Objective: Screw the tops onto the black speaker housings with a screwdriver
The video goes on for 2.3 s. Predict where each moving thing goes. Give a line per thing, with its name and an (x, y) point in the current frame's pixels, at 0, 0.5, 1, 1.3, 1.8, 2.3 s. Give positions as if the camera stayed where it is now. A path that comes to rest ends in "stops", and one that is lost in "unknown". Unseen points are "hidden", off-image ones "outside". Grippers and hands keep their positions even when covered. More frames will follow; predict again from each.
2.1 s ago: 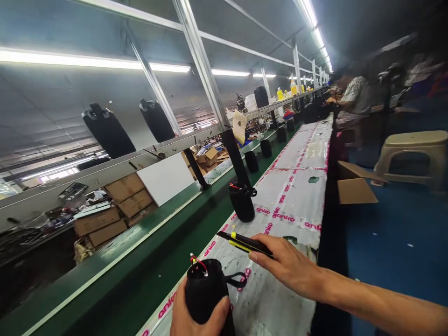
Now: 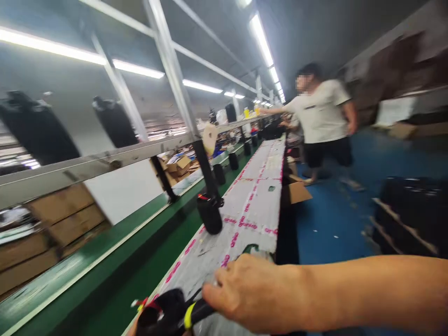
yellow and black utility knife: (196, 313) (200, 313) (203, 313) (204, 313) (216, 306) (223, 311)

